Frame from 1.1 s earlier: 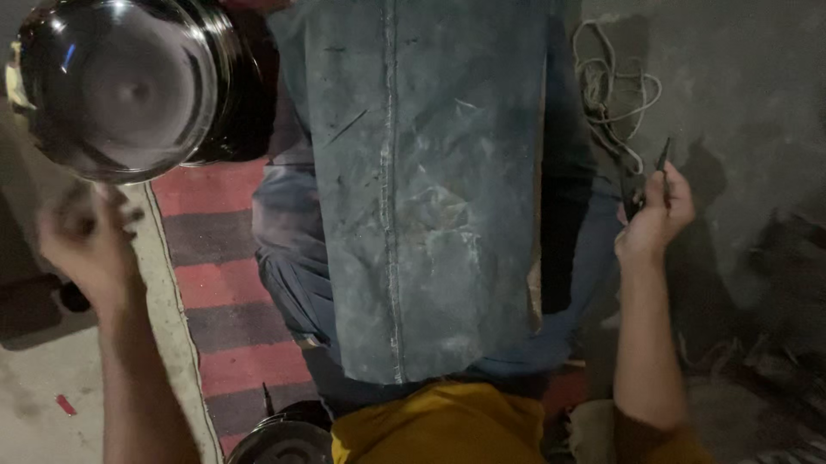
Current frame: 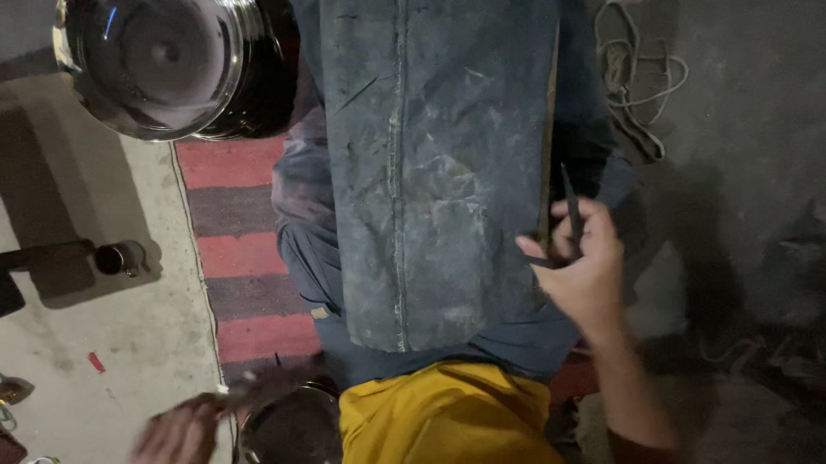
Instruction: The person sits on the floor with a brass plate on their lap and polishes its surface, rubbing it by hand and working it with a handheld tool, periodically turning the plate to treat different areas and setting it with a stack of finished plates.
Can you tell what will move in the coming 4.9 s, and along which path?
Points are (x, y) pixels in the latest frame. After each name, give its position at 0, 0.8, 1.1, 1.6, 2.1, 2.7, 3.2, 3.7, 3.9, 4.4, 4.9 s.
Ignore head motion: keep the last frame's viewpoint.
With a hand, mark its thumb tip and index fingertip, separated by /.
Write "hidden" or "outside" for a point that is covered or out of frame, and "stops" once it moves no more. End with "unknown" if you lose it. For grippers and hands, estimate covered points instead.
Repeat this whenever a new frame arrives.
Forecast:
round brass plate: (292, 428) (480, 130) (493, 141) (506, 151) (508, 156) (509, 155) (509, 156) (495, 139) (480, 135) (479, 149) (477, 146)
metal divider compass: (568, 242) (632, 234) (654, 200) (588, 195) (576, 177) (575, 183) (572, 180) (535, 145) (467, 95) stops
left hand: (214, 404)/(213, 393) (374, 124)/(363, 116) (482, 171)/(445, 57) (482, 180)/(427, 78) (488, 179)/(427, 80) (485, 179)/(430, 76) (486, 181)/(431, 79) (439, 115)/(406, 58) (415, 59)/(415, 53) (382, 145)/(365, 179) unknown
right hand: (522, 241)/(559, 207) (576, 229)/(627, 207) (588, 202)/(658, 155) (552, 223)/(606, 137) (531, 203)/(590, 111) (536, 209)/(586, 125) (534, 206)/(580, 121) (516, 172)/(523, 99) (497, 96)/(459, 79) (497, 105)/(443, 68) (499, 142)/(445, 65)

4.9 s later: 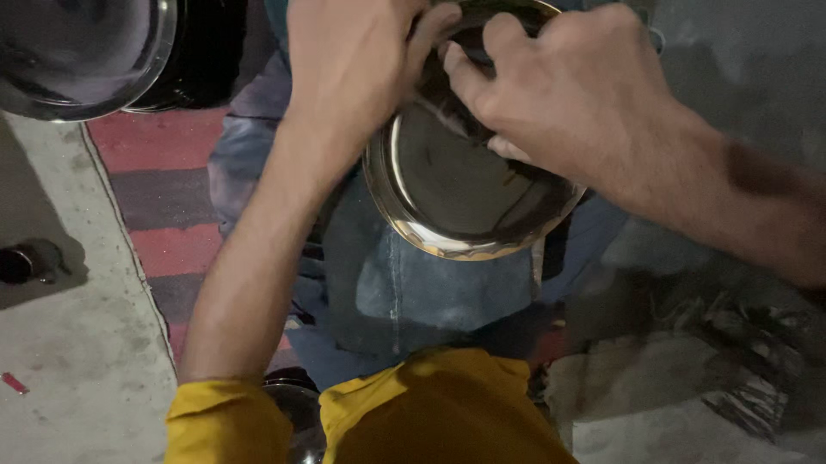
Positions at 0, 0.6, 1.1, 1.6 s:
right hand: (510, 133)/(459, 41) (505, 140)/(471, 35) (496, 146)/(471, 28) (496, 150)/(486, 31)

